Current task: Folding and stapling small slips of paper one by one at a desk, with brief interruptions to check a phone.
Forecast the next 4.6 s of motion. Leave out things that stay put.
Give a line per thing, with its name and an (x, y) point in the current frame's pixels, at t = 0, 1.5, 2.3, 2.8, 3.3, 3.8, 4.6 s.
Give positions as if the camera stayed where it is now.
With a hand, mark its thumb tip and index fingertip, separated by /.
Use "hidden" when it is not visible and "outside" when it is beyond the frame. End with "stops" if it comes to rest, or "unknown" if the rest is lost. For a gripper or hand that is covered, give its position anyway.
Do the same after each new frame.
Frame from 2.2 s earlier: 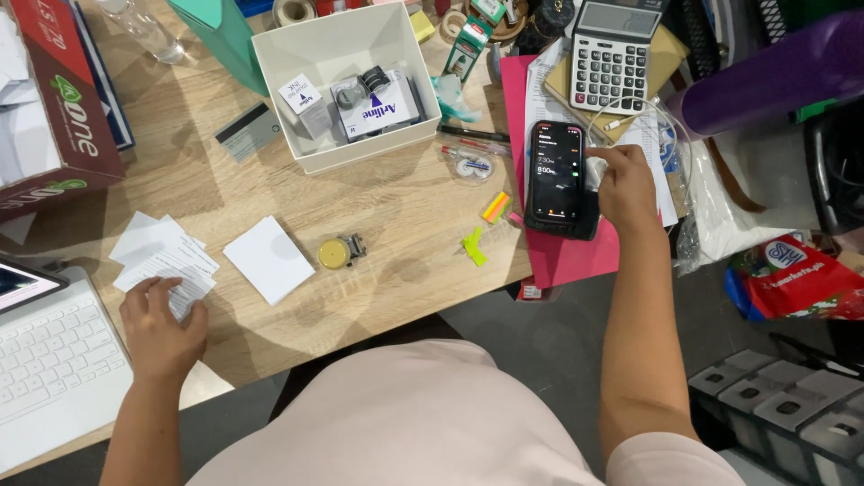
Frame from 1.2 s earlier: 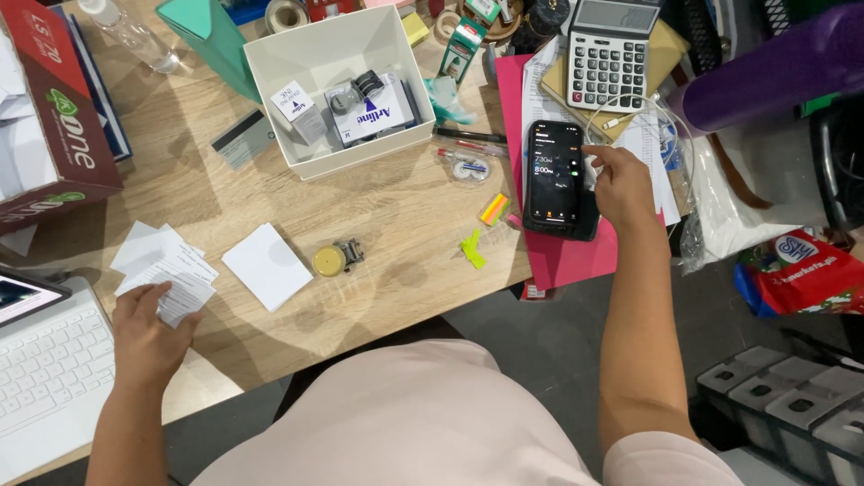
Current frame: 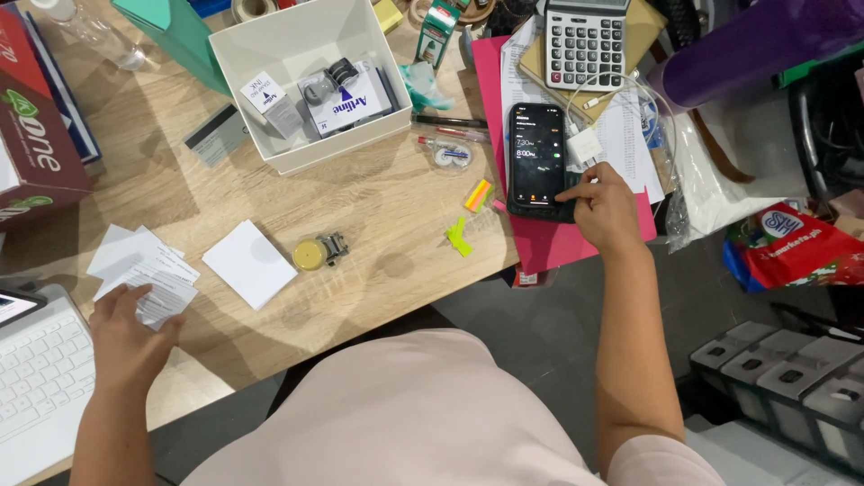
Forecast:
right hand: (596, 202)/(558, 200) (582, 167)/(549, 146) (596, 177)/(562, 179) (594, 183)/(560, 183) (589, 170)/(558, 158) (610, 165)/(587, 133) (558, 188)/(543, 161)

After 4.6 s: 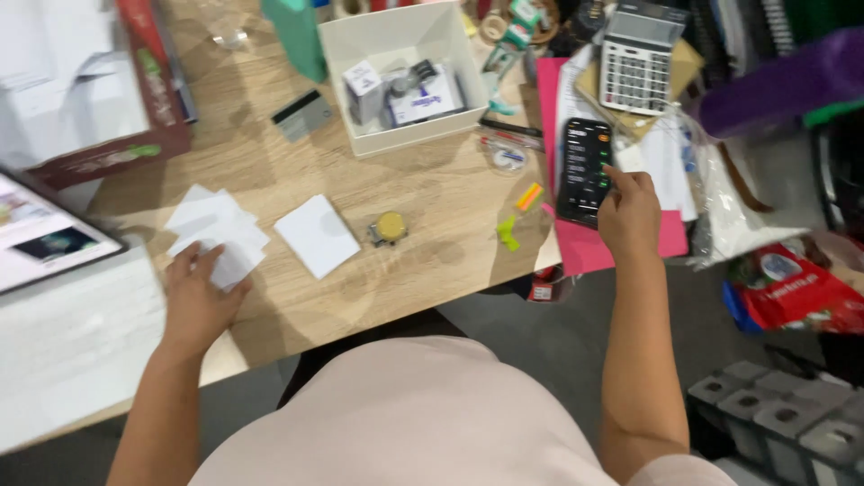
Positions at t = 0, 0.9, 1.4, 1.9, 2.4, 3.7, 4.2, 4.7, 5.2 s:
metal numbering stamp with yellow knob: (387, 228) (388, 235) (325, 258) (327, 257) (327, 260) (392, 235) (333, 257) (323, 257) (404, 245)
white paper slip: (317, 236) (317, 236) (317, 236) (324, 229) (262, 215) (221, 254) hidden hidden hidden
white paper slip: hidden hidden hidden hidden (338, 233) (338, 233) (265, 217) (202, 255) (202, 255)
left hand: (246, 284)/(220, 247) (305, 245)/(293, 223) (303, 232)/(299, 210) (301, 223)/(304, 215) (231, 206)/(231, 201) (313, 233)/(301, 209) (247, 221)/(246, 216) (258, 262)/(250, 243) (321, 239)/(305, 205)
right hand: (620, 193)/(606, 168) (372, 226)/(394, 227) (296, 242)/(326, 248) (306, 234)/(329, 244) (308, 249)/(337, 256) (376, 210)/(400, 228) (312, 242)/(339, 251) (301, 241)/(326, 248) (390, 220)/(413, 238)

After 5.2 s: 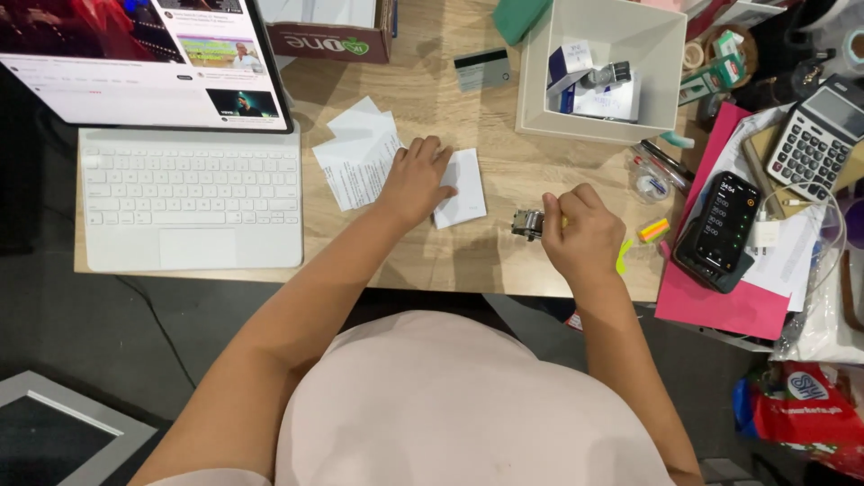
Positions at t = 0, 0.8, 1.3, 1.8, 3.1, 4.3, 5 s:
metal numbering stamp with yellow knob: (536, 224) (461, 203) (537, 204) (547, 224) (547, 220) (558, 205) (558, 205)
white paper slip: (462, 188) (411, 149) (356, 166) stops
left hand: (450, 189)/(448, 152) (393, 139)/(398, 137) (427, 194)/(420, 163) (447, 184)/(443, 152) (447, 184)/(466, 149) (445, 186)/(447, 164) (445, 185)/(447, 160)
right hand: (547, 196)/(557, 221) (460, 187)/(472, 202) (550, 173)/(559, 197) (561, 193)/(570, 218) (560, 193)/(570, 216) (460, 182)/(479, 152) (467, 170)/(472, 170)

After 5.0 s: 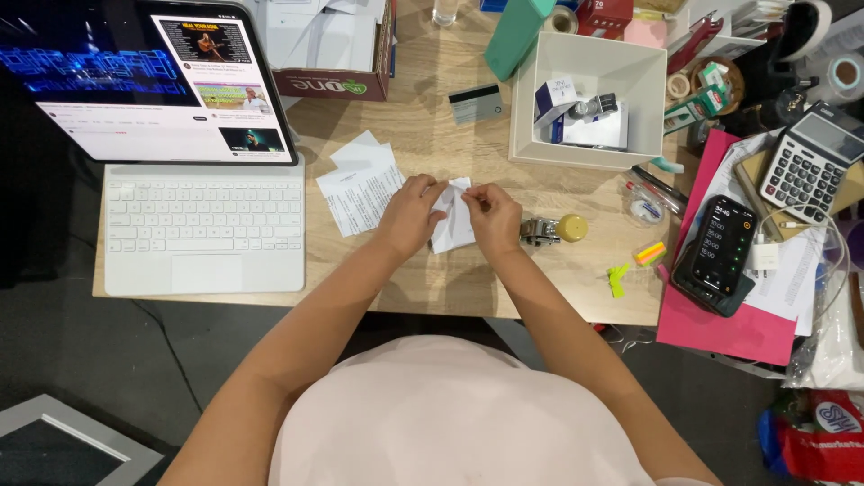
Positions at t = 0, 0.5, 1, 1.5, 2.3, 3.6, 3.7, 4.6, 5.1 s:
metal numbering stamp with yellow knob: (553, 229) (553, 229) (553, 229) (540, 226) (453, 228) (517, 223) (518, 226) (495, 231) (451, 229)
white paper slip: (454, 216) (451, 213) (450, 214) (360, 182) (358, 193) hidden hidden hidden hidden
white paper slip: hidden hidden hidden (449, 210) (453, 203) (367, 183) (364, 187) (364, 187) hidden
white paper slip: hidden hidden hidden hidden hidden (449, 214) (449, 214) (455, 209) (369, 195)
left hand: (443, 211)/(444, 187) (443, 212)/(443, 182) (442, 211)/(450, 175) (355, 204)/(363, 193) (442, 207)/(441, 184) (368, 209)/(370, 205) (369, 236)/(367, 218) (441, 192)/(443, 174) (359, 240)/(371, 223)
right hand: (465, 196)/(469, 196) (471, 200)/(471, 181) (463, 201)/(466, 194) (545, 213)/(553, 214) (451, 216)/(465, 226) (529, 193)/(540, 214) (530, 196)/(539, 217) (503, 205)/(514, 224) (451, 210)/(464, 226)

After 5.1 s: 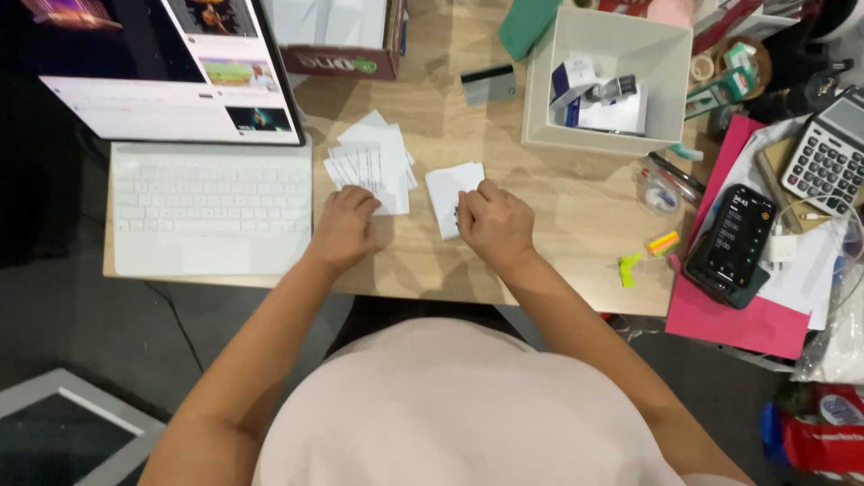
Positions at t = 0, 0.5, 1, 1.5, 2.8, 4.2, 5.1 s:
metal numbering stamp with yellow knob: (460, 216) (508, 224) (533, 229) (533, 224) (492, 218) (484, 221) (459, 218)
white paper slip: (450, 197) (450, 197) (450, 197) (472, 202) (365, 177) hidden hidden
white paper slip: hidden hidden hidden hidden hidden (462, 199) (371, 183)
left hand: (367, 225)/(379, 208) (450, 195)/(446, 167) (449, 194)/(450, 169) (450, 197)/(453, 172) (447, 215)/(437, 180) (446, 193)/(439, 164) (357, 230)/(366, 217)
right hand: (462, 197)/(474, 213) (520, 197)/(530, 221) (549, 198)/(556, 225) (548, 194)/(556, 219) (499, 189)/(512, 208) (495, 196)/(506, 216) (465, 200)/(475, 212)

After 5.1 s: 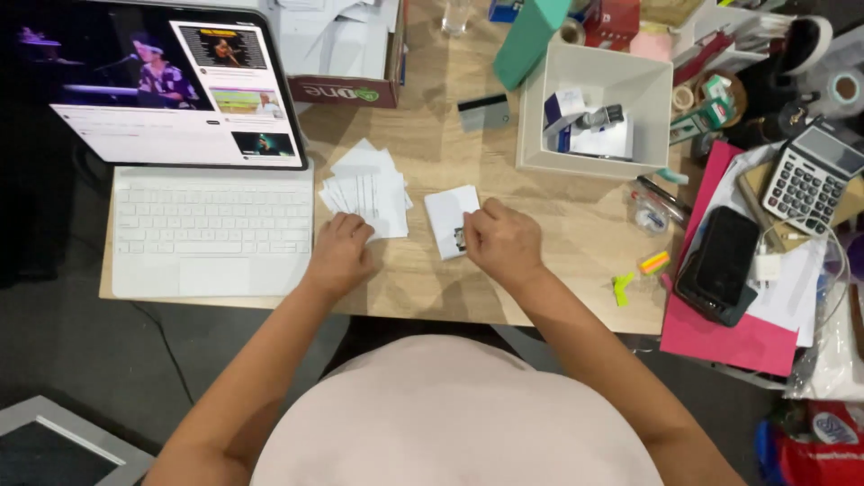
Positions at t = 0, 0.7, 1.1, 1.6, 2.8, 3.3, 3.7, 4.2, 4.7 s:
metal numbering stamp with yellow knob: (463, 238) (513, 241) (469, 236) (486, 234) (539, 224) (544, 223) (530, 228) (463, 232) (527, 221)
white paper slip: (450, 220) (465, 219) (429, 189) (373, 187) (371, 195) (371, 195) (371, 195) hidden hidden
white paper slip: hidden hidden (454, 221) (454, 221) (469, 221) (470, 225) (460, 212) (376, 196) (367, 201)
left hand: (361, 249)/(370, 235) (443, 211)/(442, 195) (417, 176)/(416, 176) (375, 216)/(376, 217) (450, 224)/(459, 178) (447, 228)/(473, 200) (448, 205)/(453, 184) (376, 239)/(380, 213) (457, 257)/(441, 192)
right hand: (469, 219)/(479, 232) (527, 215)/(534, 239) (475, 214)/(487, 233) (499, 208)/(509, 231) (552, 198)/(561, 218) (556, 198)/(565, 216) (536, 204)/(549, 222) (468, 217)/(477, 230) (541, 192)/(550, 212)

